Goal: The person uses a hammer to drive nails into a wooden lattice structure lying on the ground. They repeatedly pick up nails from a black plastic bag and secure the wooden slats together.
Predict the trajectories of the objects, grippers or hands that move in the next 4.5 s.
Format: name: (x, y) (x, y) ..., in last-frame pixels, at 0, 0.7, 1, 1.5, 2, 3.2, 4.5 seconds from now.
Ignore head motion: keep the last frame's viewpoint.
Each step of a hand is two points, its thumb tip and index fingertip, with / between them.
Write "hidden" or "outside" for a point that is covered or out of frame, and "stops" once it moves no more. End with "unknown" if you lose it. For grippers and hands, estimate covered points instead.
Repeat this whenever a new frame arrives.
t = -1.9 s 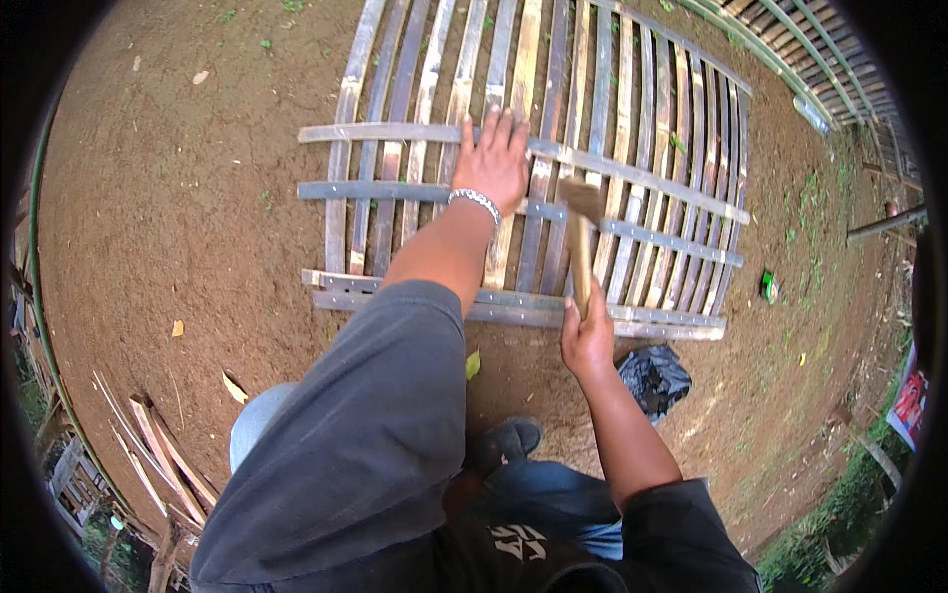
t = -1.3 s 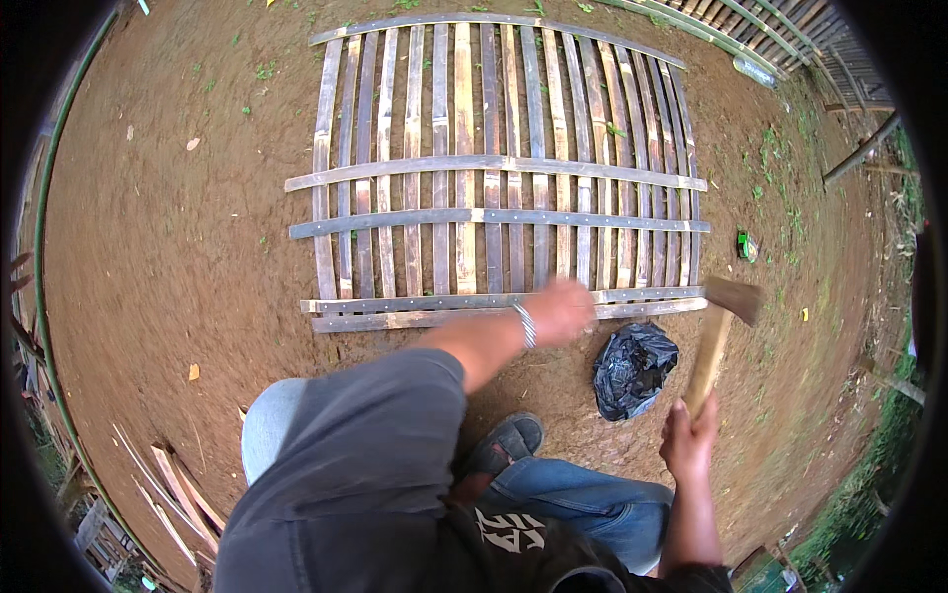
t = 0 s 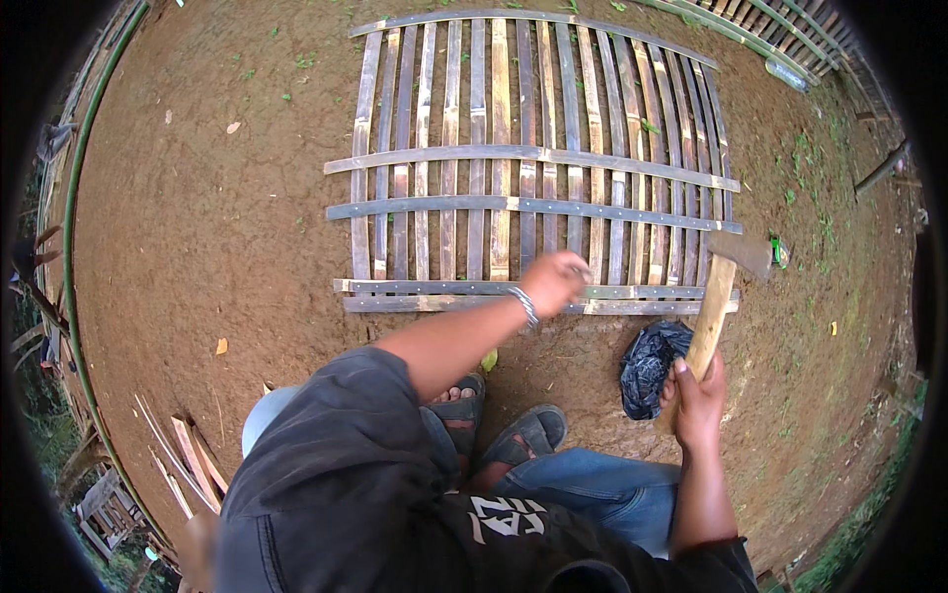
wooden-handled hatchet used as a hammer: (717, 296) (666, 272) (670, 289) (604, 306) (547, 227) (549, 226) (604, 264)
small metal nail: (582, 271) (498, 190) (504, 199) (506, 204) (503, 207) (501, 211) hidden
left hand: (589, 284)/(588, 282) (499, 199)/(496, 190) (504, 205)/(502, 191) (508, 205)/(505, 202) (508, 206)/(505, 205) (506, 208)/(502, 209) (489, 213)/(485, 197)
right hand: (678, 360)/(689, 347) (640, 344)/(650, 321) (639, 359)/(650, 332) (597, 373)/(610, 341) (558, 287)/(567, 254) (560, 281)/(567, 244) (593, 316)/(604, 290)

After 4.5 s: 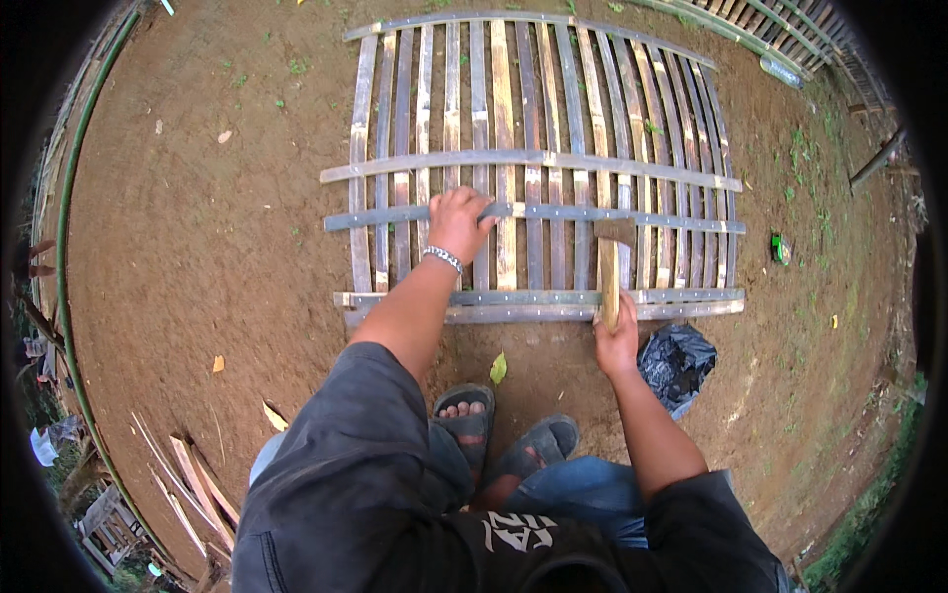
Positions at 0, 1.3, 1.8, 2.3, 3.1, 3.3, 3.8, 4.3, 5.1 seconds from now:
wooden-handled hatchet used as a hammer: (610, 270) (594, 228) (560, 205) (544, 211) (569, 202) (543, 216) (605, 191) (543, 212) (762, 382)
left hand: (492, 221)/(488, 204) (472, 130)/(453, 107) (479, 135)/(464, 114) (479, 135)/(466, 113) (478, 133)/(468, 111) (479, 135)/(468, 114) (474, 130)/(463, 109) (481, 136)/(470, 115) (633, 339)/(636, 330)
right hand: (601, 323)/(611, 295) (585, 285)/(600, 264) (560, 258)/(571, 225) (558, 259)/(563, 228) (572, 248)/(578, 213) (563, 262)/(564, 229) (568, 242)/(585, 218) (556, 263)/(561, 239) (720, 414)/(737, 400)

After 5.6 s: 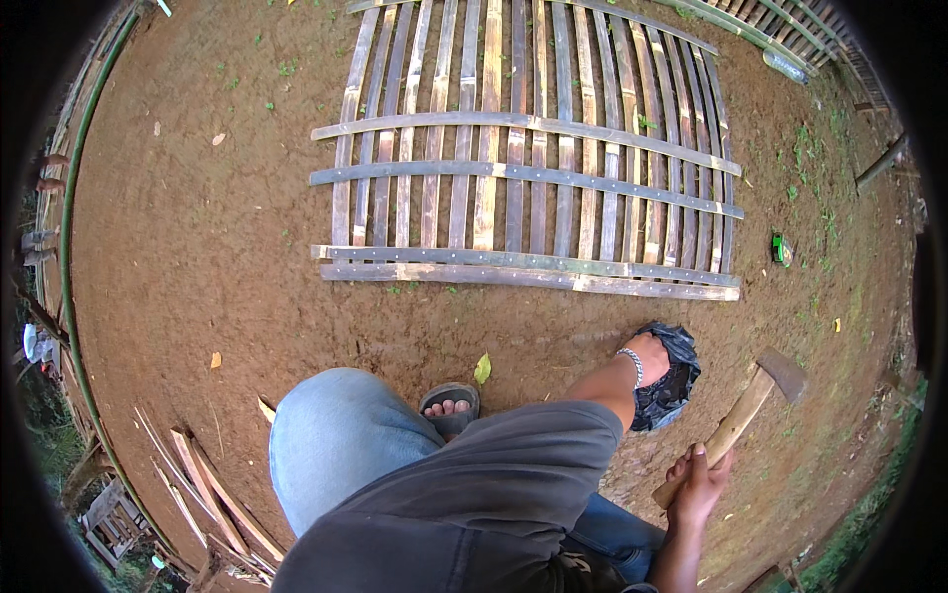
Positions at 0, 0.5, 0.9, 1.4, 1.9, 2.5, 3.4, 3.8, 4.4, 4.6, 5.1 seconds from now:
wooden-handled hatchet used as a hammer: (742, 412) (735, 371) (686, 284) (635, 246) (645, 302) (628, 308) (503, 186) (507, 181) (508, 179) (517, 177) (518, 197)
small metal nail: hidden hidden (632, 348) (600, 317) hidden hidden (469, 169) (469, 170) (467, 170) hidden hidden
left hand: (653, 369)/(648, 369) (652, 381)/(649, 379) (636, 357)/(632, 353) (601, 329)/(600, 320) (470, 164)/(467, 166) (468, 168)/(465, 173) (468, 169)/(467, 173) (469, 171)/(468, 172) (468, 168)/(465, 170) (466, 175)/(461, 163) (447, 131)/(430, 107)
right hand: (699, 445)/(712, 435) (696, 403)/(706, 399) (648, 345)/(662, 334) (609, 325)/(625, 290) (621, 369)/(633, 345) (615, 369)/(627, 338) (532, 235)/(528, 198) (534, 233)/(531, 198) (536, 233)/(533, 195) (540, 237)/(541, 199) (538, 248)/(539, 213)

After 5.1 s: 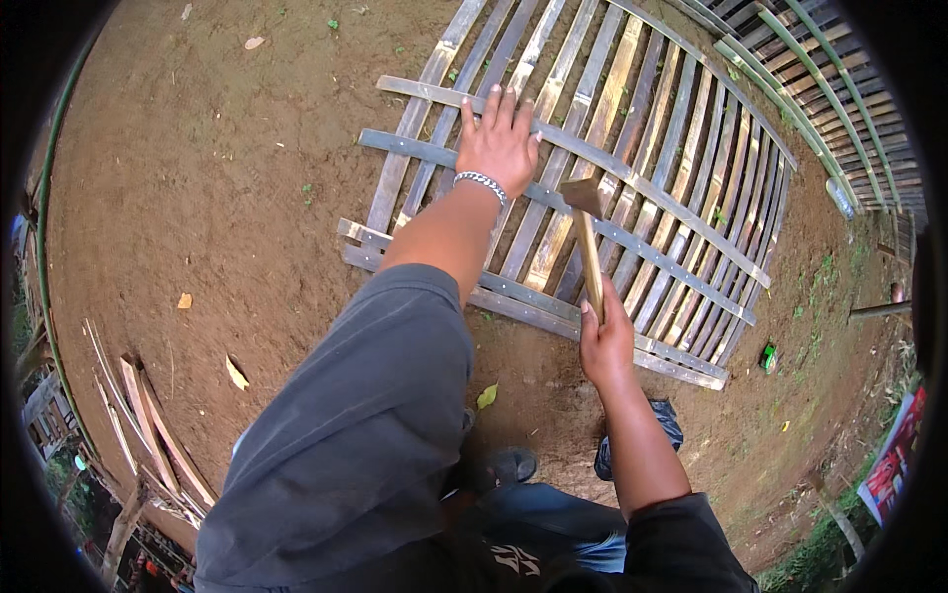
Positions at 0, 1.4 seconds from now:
wooden-handled hatchet used as a hammer: (588, 245) (609, 236)

